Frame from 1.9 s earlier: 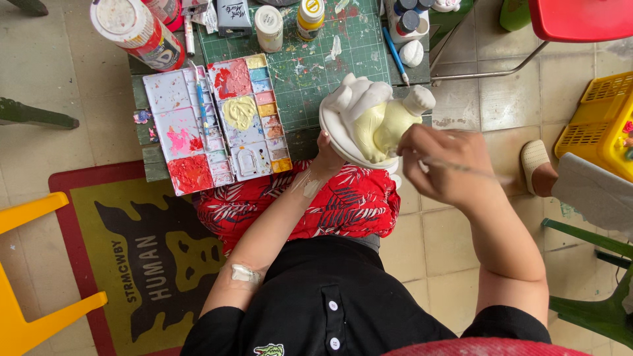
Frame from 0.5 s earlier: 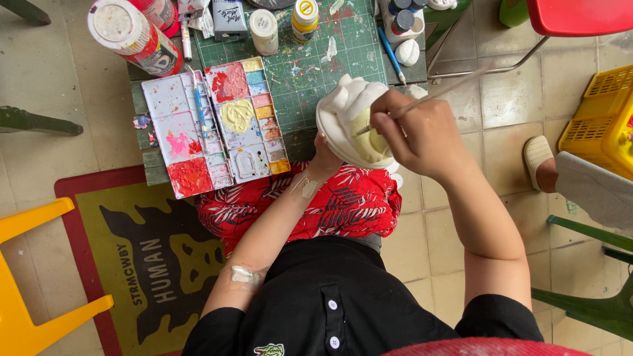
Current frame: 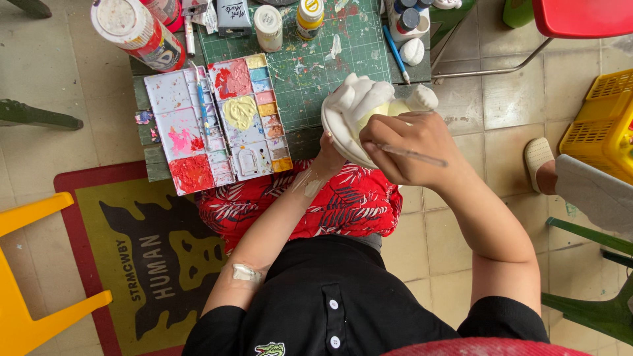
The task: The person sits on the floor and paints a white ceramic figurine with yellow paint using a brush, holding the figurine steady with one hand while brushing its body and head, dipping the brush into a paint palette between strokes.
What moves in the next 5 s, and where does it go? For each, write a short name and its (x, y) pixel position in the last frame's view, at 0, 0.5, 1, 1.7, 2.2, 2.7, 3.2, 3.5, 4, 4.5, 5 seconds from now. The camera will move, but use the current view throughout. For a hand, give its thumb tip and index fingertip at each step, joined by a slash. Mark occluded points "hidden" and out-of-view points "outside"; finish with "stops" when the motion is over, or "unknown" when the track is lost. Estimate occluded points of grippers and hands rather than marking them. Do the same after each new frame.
white and yellow ceramic figurine: (364, 111) (376, 117) (374, 119) (374, 116) (377, 116) (372, 120) (360, 121) (349, 119) (338, 115) stops
long thin paintbrush: (404, 152) (420, 179) (467, 114) (426, 140) (424, 157) (456, 180) (408, 211) (492, 179) (448, 177) (435, 188) (437, 185)
left hand: (328, 124)/(358, 101) (329, 126)/(358, 102) (331, 125)/(359, 103) (330, 130)/(362, 109) (331, 129)/(359, 105) (325, 124)/(353, 103) (301, 120)/(341, 99) (295, 122)/(327, 96) (280, 120)/(313, 91) (282, 121)/(313, 91) unknown
right hand: (367, 147)/(374, 145) (384, 161)/(389, 158) (392, 116)/(397, 119) (379, 128)/(389, 132) (376, 138)/(386, 139) (422, 146)/(422, 144) (383, 173)/(383, 170) (465, 161)/(461, 159) (403, 147)/(412, 147) (407, 161)/(406, 157) (411, 160)/(411, 157)

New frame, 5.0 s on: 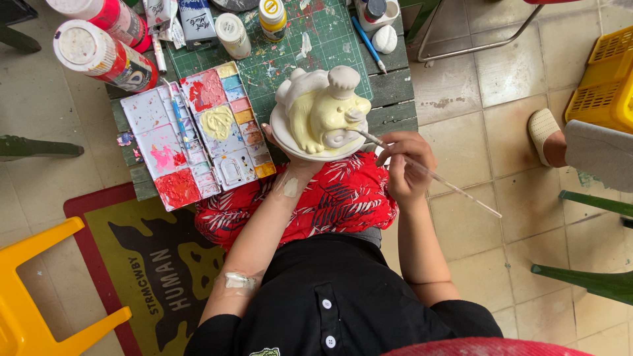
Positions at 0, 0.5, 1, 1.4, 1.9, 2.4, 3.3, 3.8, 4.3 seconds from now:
white and yellow ceramic figurine: (322, 112) (320, 112) (319, 112) (327, 112) (339, 122) (345, 115) (334, 118) (318, 114) (316, 114)
long thin paintbrush: (427, 172) (439, 144) (413, 197) (478, 39) hidden hidden (271, 15) (459, 136) (389, 193)
right hand: (398, 150)/(397, 147) (415, 130)/(412, 128) (393, 161)/(392, 160) (444, 20)/(449, 33) unknown

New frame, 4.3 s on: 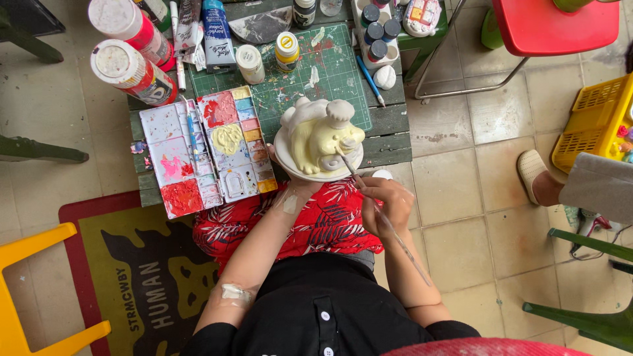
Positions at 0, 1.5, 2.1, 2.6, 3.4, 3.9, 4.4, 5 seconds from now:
white and yellow ceramic figurine: (318, 138) (314, 141) (313, 141) (311, 142) (313, 141) (322, 121) (312, 115) (314, 110)
long thin paintbrush: (384, 217) (409, 196) (402, 201) (401, 203) (420, 161) (394, 147) (398, 169) (364, 164)
left hand: (283, 139)/(321, 115) (298, 140)/(326, 119) (302, 141)/(327, 122) (308, 143)/(329, 123) (338, 158)/(341, 124) (276, 120)/(300, 111) (267, 92)/(289, 86) (296, 111)/(280, 85)
right hand: (369, 189)/(370, 189) (391, 181)/(389, 178) (390, 188)/(389, 183) (389, 187)/(389, 182) (407, 146)/(397, 148) (394, 141)/(386, 134) (395, 158)/(383, 145) (363, 157)/(361, 154)

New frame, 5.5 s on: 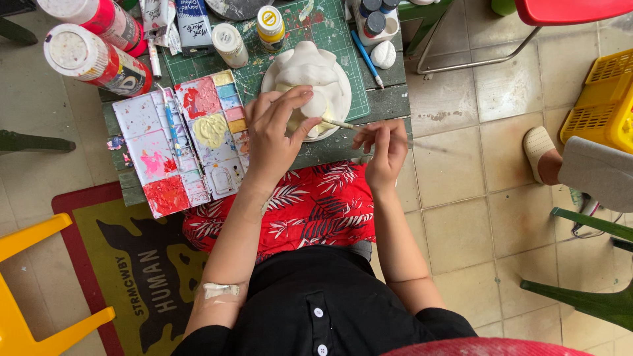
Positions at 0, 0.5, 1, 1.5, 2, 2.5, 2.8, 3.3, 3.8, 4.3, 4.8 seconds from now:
long thin paintbrush: (390, 137) (351, 158) (393, 158) (401, 134) (375, 167) (378, 174) (375, 181) (389, 162) (406, 139) (388, 167) (389, 140)
left hand: (322, 121)/(309, 94) (305, 135)/(300, 111) (306, 131)/(300, 112) stops
right hand: (384, 128)/(373, 130) (355, 154)/(349, 150) (376, 142)/(367, 140) (389, 125)/(377, 129) (351, 150)/(348, 154) (355, 151)/(352, 153) (349, 154)/(348, 157) (351, 139)/(349, 145) (389, 126)/(379, 127) (371, 152)/(363, 146) (393, 132)/(378, 132)

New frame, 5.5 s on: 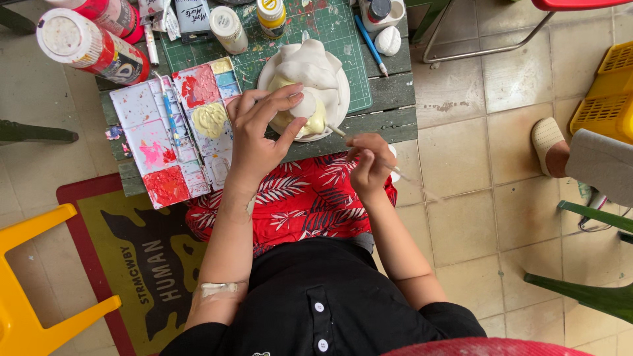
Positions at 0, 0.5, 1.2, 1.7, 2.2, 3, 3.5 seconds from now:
white and yellow ceramic figurine: (306, 89) (305, 90) (299, 91) (294, 95) stops
long thin paintbrush: (383, 162) (379, 145) (369, 137) (353, 164) (337, 170) (352, 169) (364, 170)
left hand: (306, 120)/(298, 103) (313, 121)/(293, 93) (293, 120)/(276, 92) (285, 121)/(277, 101) (291, 117)/(276, 104) stops
right hand: (370, 149)/(359, 142) (381, 141)/(375, 133) (362, 125)/(353, 124) (327, 153)/(326, 145) (331, 165)/(327, 165) (328, 157)/(327, 156) (338, 153)/(333, 151)

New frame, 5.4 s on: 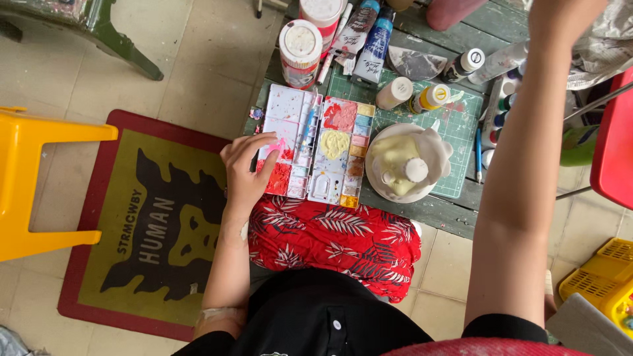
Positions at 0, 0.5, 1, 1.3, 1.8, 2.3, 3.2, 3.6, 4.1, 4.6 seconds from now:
long thin paintbrush: hidden (356, 183) (353, 191) (346, 190) (357, 191) (440, 240) (354, 197) (354, 199) (429, 247) (408, 241)
left hand: (276, 152)/(273, 143) (288, 153)/(285, 144) (290, 156)/(286, 148) (293, 158)/(290, 150) (307, 164)/(306, 154) (355, 174)/(359, 164) (292, 149)/(294, 137) (295, 153)/(297, 141) (376, 176)/(388, 161) (384, 177)/(396, 172)

